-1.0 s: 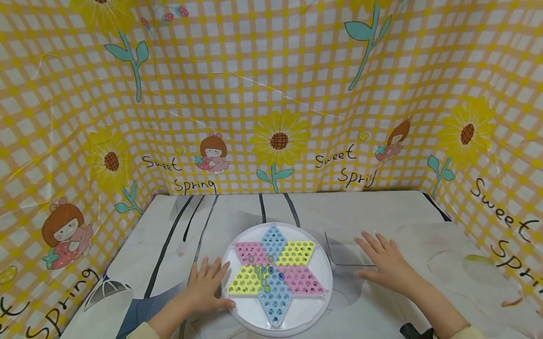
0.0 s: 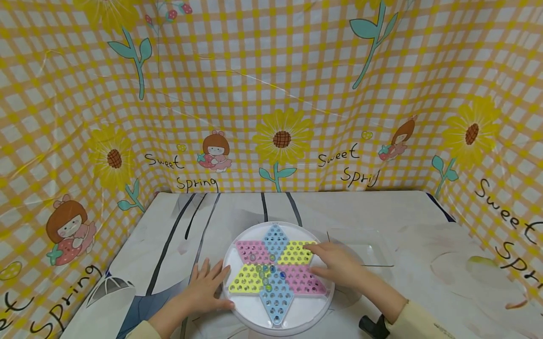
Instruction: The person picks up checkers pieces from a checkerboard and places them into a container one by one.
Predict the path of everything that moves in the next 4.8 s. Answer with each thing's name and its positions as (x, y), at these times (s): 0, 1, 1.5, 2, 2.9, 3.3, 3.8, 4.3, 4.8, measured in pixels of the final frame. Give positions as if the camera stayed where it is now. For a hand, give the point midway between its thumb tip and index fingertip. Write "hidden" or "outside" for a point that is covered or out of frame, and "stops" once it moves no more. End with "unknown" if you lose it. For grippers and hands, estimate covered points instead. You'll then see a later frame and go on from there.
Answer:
dark blue glass marble: (283, 276) (283, 275) (283, 275) (284, 272) (293, 253) (306, 241) (325, 231) (346, 229) (360, 230)
right hand: (321, 256) (295, 276) (296, 274) (296, 273) (306, 254) (318, 242) (338, 232) (356, 231) (369, 231)

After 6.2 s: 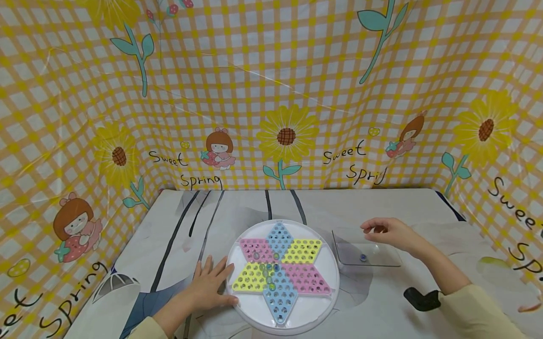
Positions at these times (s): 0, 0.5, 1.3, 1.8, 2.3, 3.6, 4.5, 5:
yellow glass marble: (277, 256) (277, 256) (277, 256) (277, 256) (276, 256) (289, 245) (321, 235) (341, 235)
right hand: (375, 231) (332, 233) (294, 246) (289, 254) (290, 256) (304, 245) (334, 235) (352, 235)

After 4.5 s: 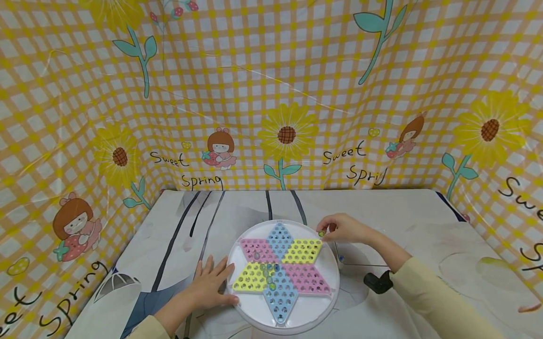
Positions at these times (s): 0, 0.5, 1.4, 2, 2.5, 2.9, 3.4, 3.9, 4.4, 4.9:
yellow glass marble: (322, 234) (342, 233) (363, 242) (342, 267) stops
right hand: (334, 235) (353, 235) (372, 242) (376, 244) (365, 240) (342, 241) (316, 241) (299, 251) (292, 263) (290, 267)

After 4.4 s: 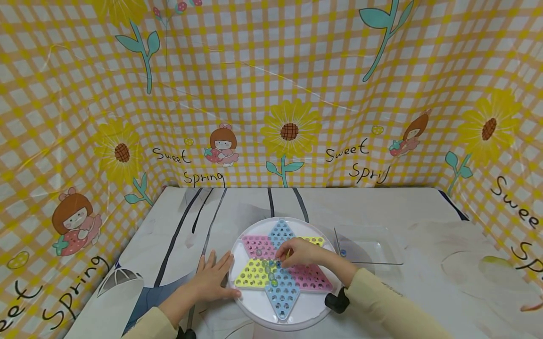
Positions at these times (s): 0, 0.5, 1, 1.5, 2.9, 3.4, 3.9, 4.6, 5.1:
blue swirl glass marble: (278, 264) (279, 264) (280, 264) (283, 254) (311, 225) (328, 220) (343, 219) (363, 225) (374, 231)
right hand: (295, 260) (292, 264) (293, 265) (295, 257) (323, 226) (339, 221) (353, 221) (372, 225) (382, 232)

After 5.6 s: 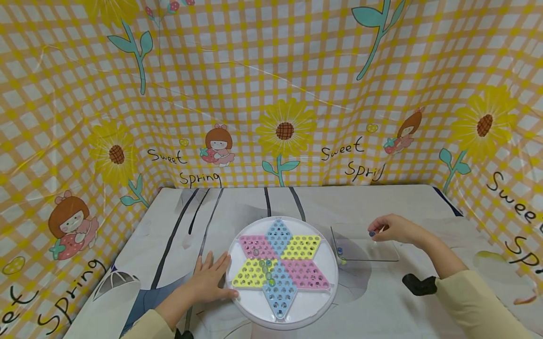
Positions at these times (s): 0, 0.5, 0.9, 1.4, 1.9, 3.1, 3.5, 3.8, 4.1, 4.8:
blue swirl glass marble: (372, 233) (347, 262) stops
light blue glass marble: (269, 263) (269, 263) (269, 263) (269, 263) (269, 263) (269, 263) (269, 263) (269, 263) (271, 261) (281, 251)
right hand: (382, 235) (378, 232) (361, 228) (327, 233) (304, 242) (285, 261) (283, 263) (283, 264) (286, 262) (297, 252)

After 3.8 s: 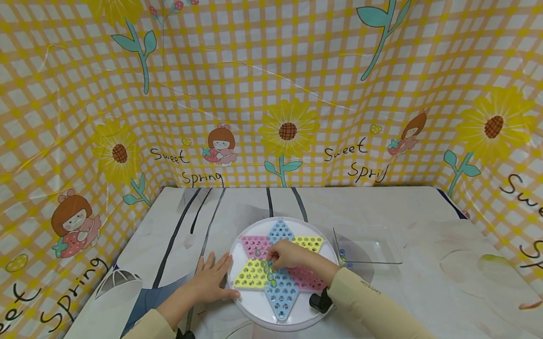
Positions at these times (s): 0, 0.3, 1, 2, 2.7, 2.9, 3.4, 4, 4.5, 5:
light blue glass marble: (271, 264) (272, 262) (283, 252) (311, 235) (334, 230) (341, 229) (353, 230) (367, 230) (372, 234) (366, 261)
right hand: (285, 265) (287, 263) (298, 254) (326, 237) (348, 232) (353, 231) (365, 231) (379, 234) (384, 238) (375, 233)

